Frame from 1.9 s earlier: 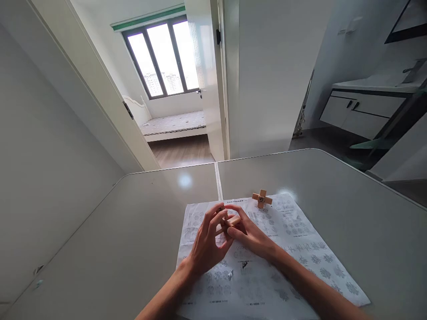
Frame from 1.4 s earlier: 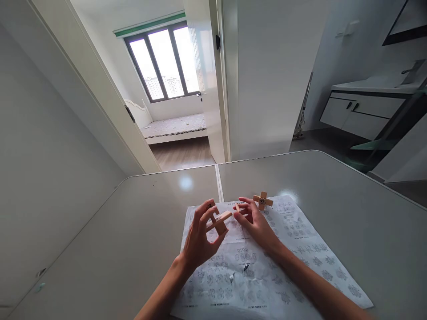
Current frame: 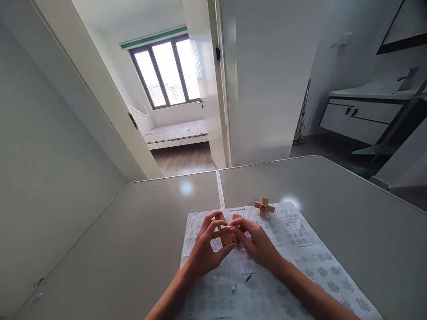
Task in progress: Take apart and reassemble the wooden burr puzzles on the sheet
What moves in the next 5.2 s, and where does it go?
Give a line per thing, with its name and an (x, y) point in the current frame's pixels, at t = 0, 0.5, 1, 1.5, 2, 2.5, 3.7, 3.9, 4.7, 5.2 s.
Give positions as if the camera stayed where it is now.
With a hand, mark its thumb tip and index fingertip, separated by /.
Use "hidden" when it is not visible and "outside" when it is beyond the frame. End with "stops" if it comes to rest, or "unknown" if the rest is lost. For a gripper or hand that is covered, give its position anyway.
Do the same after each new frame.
dark wooden slotted slat with stamp: (223, 230) (220, 234) (220, 234) (219, 232) (218, 233) (219, 231) (227, 228) (227, 229) (233, 232) (237, 232)
dark wooden notched slat: (225, 237) (221, 226) (221, 223) (221, 219) (221, 220) (221, 221) (220, 237) (220, 239) (220, 232) (226, 224)
left hand: (232, 244)/(230, 226) (230, 240)/(226, 223) (231, 239)/(230, 232) (230, 238)/(230, 230) (231, 235)/(228, 236) (232, 235)/(229, 232) (224, 231)/(225, 238) (225, 233)/(226, 238) (223, 232)/(230, 232) (225, 228)/(227, 228)
right hand: (232, 228)/(230, 232) (231, 230)/(228, 236) (231, 230)/(228, 235) (231, 230)/(228, 234) (231, 231)/(229, 236) (232, 231)/(231, 237) (234, 227)/(229, 230) (234, 227)/(229, 231) (240, 224)/(239, 233) (240, 217)/(239, 230)

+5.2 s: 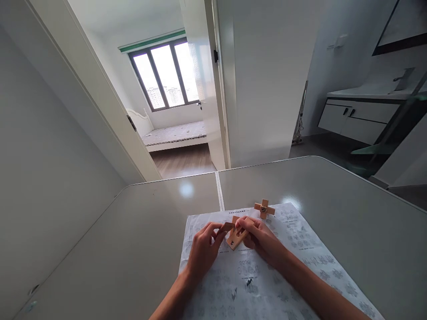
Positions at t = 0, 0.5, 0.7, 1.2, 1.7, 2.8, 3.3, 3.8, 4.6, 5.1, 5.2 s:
dark wooden slat with side notch: (235, 222) (235, 222) (235, 222) (235, 222) (237, 233) (214, 230) (199, 231) stops
dark wooden slotted slat with stamp: (236, 236) (240, 251) (239, 253) (244, 248) (244, 248) (218, 226) (204, 225) stops
dark wooden notched slat: (225, 228) (224, 225) (226, 229) (227, 230) (226, 231) (210, 236) (192, 237) stops
light wooden notched block: (264, 209) (264, 209) (264, 209) (264, 209) (264, 209) (264, 209) (264, 209) (264, 209) (233, 218) (222, 228) (222, 228)
left hand: (224, 231)/(226, 231) (224, 230)/(224, 224) (224, 232)/(224, 227) (223, 233)/(223, 226) (223, 233)/(224, 226) (221, 233)/(215, 219) (222, 233)/(222, 224) (231, 246)/(233, 251) (221, 233)/(225, 216) (227, 242)/(225, 216) (227, 243)/(224, 216)
right hand: (240, 219)/(239, 233) (233, 227)/(236, 239) (233, 228)/(237, 241) (239, 224)/(240, 227) (241, 224)/(237, 222) (241, 229)/(235, 229) (240, 231)/(234, 233) (248, 217)/(252, 206) (236, 234)/(235, 237) (228, 245)/(230, 244) (230, 238)/(233, 236)

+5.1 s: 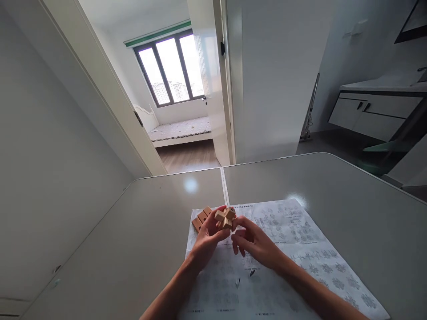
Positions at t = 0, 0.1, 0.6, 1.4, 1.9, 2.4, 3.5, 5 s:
light wooden notched block: (225, 219) (226, 219) (231, 225) (231, 224) (231, 233) (232, 241) (226, 228) (225, 233)
left hand: (230, 232)/(229, 209) (231, 234)/(228, 208) (234, 237)/(234, 214) (229, 242)/(236, 215) (239, 244)/(239, 225) (231, 252)/(245, 232) (239, 240)/(232, 217) (239, 235)/(245, 244)
right hand: (231, 235)/(233, 235) (233, 229)/(237, 227) (230, 237)/(225, 242) (233, 234)/(239, 250) (233, 240)/(237, 255) (235, 251)/(232, 265) (235, 230)/(230, 236) (231, 246)/(228, 219)

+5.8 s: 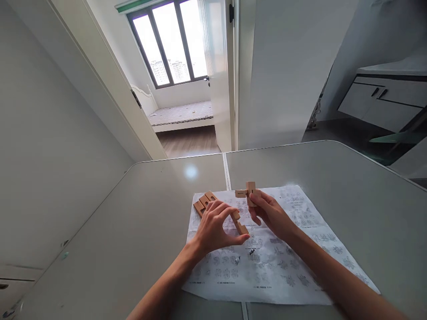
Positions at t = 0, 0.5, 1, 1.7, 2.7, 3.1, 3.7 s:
light wooden notched block: (240, 223) (234, 216) stops
light wooden notched block: (242, 193) (237, 197) (231, 206) (231, 204) (222, 203) (222, 208) (224, 210)
light wooden notched block: (252, 193) (247, 195) (239, 201) (241, 206) (238, 205) (235, 205) (235, 208)
left hand: (248, 238)/(241, 216) (239, 225)/(235, 207) (231, 210)/(229, 216) (232, 211)/(224, 224) (222, 207)/(215, 218) (227, 214)/(215, 222) (236, 215)/(228, 204)
right hand: (250, 195)/(250, 205) (247, 197)/(241, 204) (239, 206)/(240, 216) (236, 213)/(238, 221) (239, 208)/(250, 217) (235, 213)/(242, 221) (239, 207)/(244, 217)

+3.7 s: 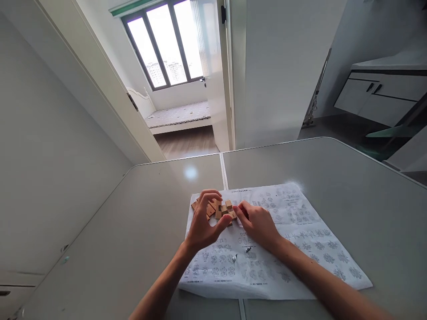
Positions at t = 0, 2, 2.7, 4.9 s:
left hand: (230, 215)/(222, 204) (252, 205)/(262, 198) (211, 189)/(221, 191) unknown

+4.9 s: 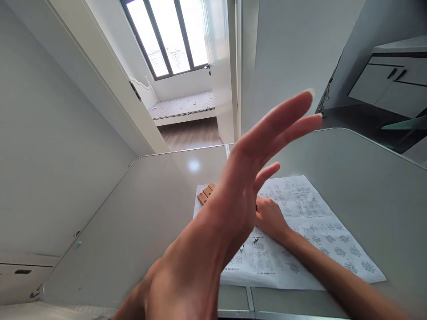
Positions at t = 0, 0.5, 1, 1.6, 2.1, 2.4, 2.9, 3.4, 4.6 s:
dark wooden notched slat: (203, 198) (203, 198) (203, 198) (206, 200) (207, 201) (208, 201) (211, 202) (210, 200) (209, 198)

